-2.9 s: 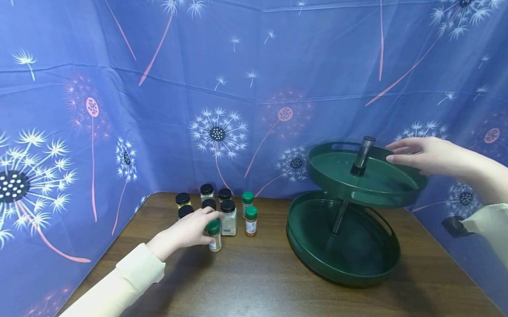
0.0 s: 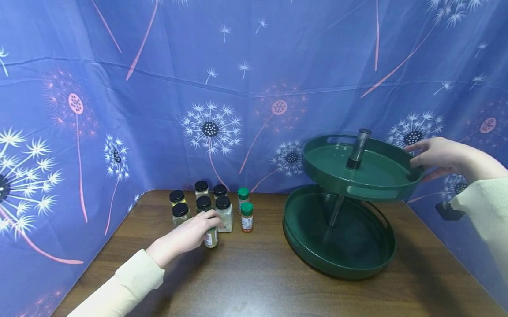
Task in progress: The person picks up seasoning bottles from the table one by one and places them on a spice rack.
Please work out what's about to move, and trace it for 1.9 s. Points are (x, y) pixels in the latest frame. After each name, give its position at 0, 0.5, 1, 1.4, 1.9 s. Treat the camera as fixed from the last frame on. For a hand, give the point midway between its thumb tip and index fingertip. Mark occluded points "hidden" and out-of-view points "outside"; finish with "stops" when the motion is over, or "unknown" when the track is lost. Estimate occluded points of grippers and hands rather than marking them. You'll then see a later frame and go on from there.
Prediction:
green-capped bottle of pale seasoning: (210, 233) (210, 232) (211, 228) (211, 221) (208, 216)
left hand: (217, 231) (217, 229) (218, 225) (219, 220) (221, 211)

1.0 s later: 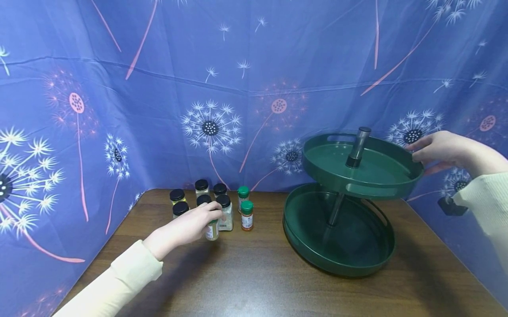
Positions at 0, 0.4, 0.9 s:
green-capped bottle of pale seasoning: (211, 226) (211, 220) (208, 214)
left hand: (218, 223) (219, 218) (221, 209)

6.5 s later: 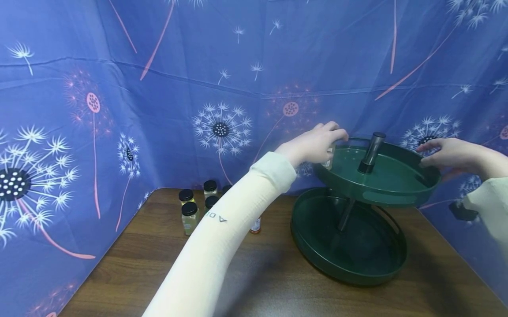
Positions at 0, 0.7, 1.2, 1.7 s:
left hand: (345, 147) (338, 143) (321, 155) (299, 174)

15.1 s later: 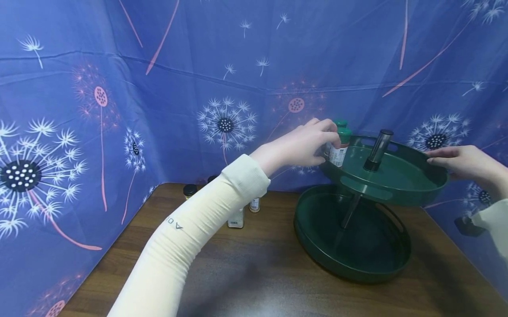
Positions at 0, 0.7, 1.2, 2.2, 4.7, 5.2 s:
left hand: (337, 155) (309, 165) (294, 173) (275, 186) (262, 201) (261, 200)

